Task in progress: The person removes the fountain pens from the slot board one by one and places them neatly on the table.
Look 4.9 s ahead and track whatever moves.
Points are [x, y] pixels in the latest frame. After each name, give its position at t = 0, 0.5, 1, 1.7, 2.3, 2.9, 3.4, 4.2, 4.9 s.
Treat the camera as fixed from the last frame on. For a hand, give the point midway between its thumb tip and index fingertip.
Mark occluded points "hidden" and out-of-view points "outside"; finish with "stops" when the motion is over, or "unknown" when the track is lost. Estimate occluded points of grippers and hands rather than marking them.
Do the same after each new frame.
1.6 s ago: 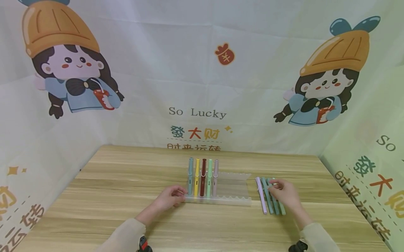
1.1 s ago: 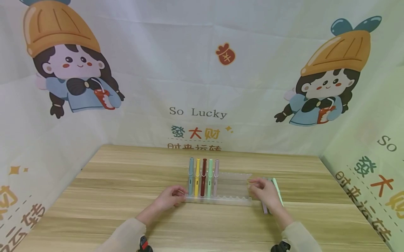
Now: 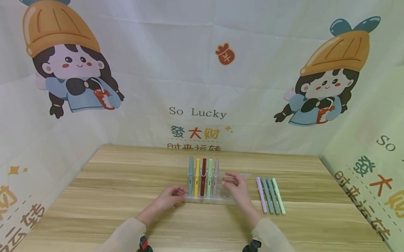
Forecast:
dusty pink fountain pen: [216, 177] [216, 177] [216, 178] [216, 177] [218, 175] [234, 172] [248, 175] [271, 180] [287, 188]
right hand: [218, 174] [214, 174] [213, 174] [212, 173] [215, 168] [229, 166] [242, 169] [263, 171] [277, 179]

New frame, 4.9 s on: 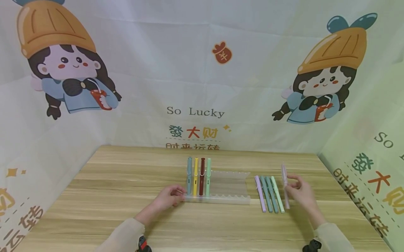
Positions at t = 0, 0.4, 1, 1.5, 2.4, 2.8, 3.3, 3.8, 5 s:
dusty pink fountain pen: [285, 186] [286, 192] [285, 195] stops
right hand: [276, 178] [276, 183] [274, 186] [273, 186] [273, 185] [270, 180] [251, 181] [234, 180] [209, 176]

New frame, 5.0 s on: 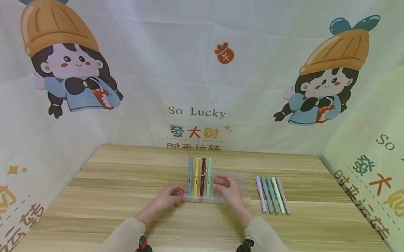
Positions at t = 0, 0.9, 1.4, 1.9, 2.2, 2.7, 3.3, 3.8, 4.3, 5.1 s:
light green fountain pen: [209, 177] [209, 177] [209, 177] [215, 172] [221, 173] [232, 172] [249, 171] [265, 172] [280, 175] [290, 189]
right hand: [210, 176] [205, 176] [205, 175] [211, 169] [216, 168] [226, 168] [242, 167] [258, 168] [270, 171] [281, 183]

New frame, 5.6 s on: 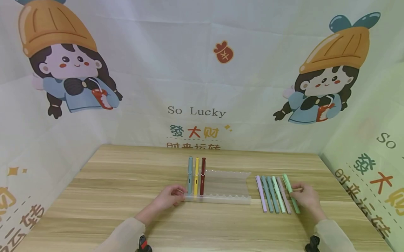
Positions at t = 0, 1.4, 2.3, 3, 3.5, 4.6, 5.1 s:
right hand: [282, 187] [280, 188] [266, 180] [245, 184] [227, 180] [202, 173] [200, 174]

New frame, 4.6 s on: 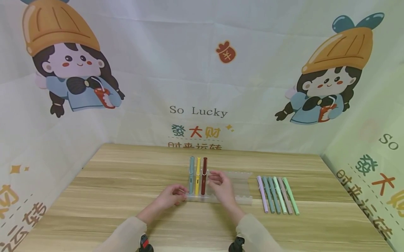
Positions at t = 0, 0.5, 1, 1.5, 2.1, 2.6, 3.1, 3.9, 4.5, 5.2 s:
dark red fountain pen: [204, 176] [204, 175] [204, 176] [205, 176] [209, 170] [223, 170] [240, 172] [264, 174] [279, 179] [298, 188]
right hand: [204, 173] [201, 173] [201, 174] [201, 173] [206, 165] [218, 165] [234, 167] [256, 168] [270, 171] [287, 180]

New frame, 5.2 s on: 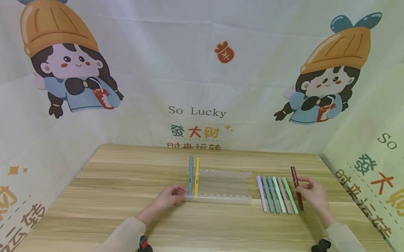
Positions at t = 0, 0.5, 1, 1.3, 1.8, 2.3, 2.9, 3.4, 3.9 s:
right hand: [286, 180] [289, 183] [287, 187] [286, 188] [285, 188] [285, 185] [275, 182] [258, 183] [241, 183]

